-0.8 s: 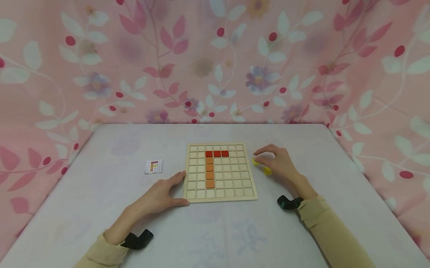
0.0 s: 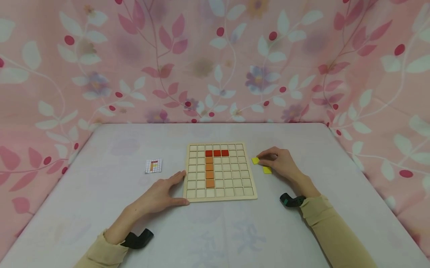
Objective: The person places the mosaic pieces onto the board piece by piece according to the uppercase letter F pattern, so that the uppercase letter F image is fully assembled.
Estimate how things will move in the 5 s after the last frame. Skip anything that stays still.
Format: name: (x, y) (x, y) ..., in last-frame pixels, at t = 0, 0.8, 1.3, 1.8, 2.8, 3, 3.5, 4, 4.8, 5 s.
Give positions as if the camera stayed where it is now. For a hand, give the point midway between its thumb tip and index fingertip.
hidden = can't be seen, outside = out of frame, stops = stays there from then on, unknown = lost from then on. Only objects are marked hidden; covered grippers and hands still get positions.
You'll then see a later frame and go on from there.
yellow square tile: (256, 160) (256, 160) (250, 159) (232, 163) (218, 167) stops
right hand: (258, 160) (258, 161) (252, 159) (233, 163) (219, 167) (219, 167) (219, 167) (219, 166) (255, 163) (263, 164)

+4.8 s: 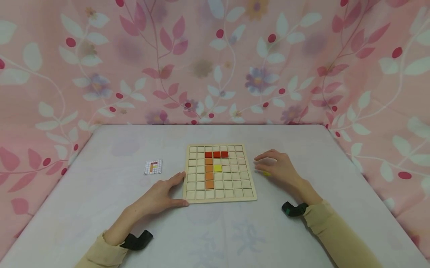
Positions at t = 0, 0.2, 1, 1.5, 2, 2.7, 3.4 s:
yellow square tile: (267, 173) (267, 173) (266, 171) (267, 171) (253, 168) (231, 169) hidden
right hand: (255, 164) (262, 165) (269, 172) (269, 171) (255, 168) (233, 169) unknown

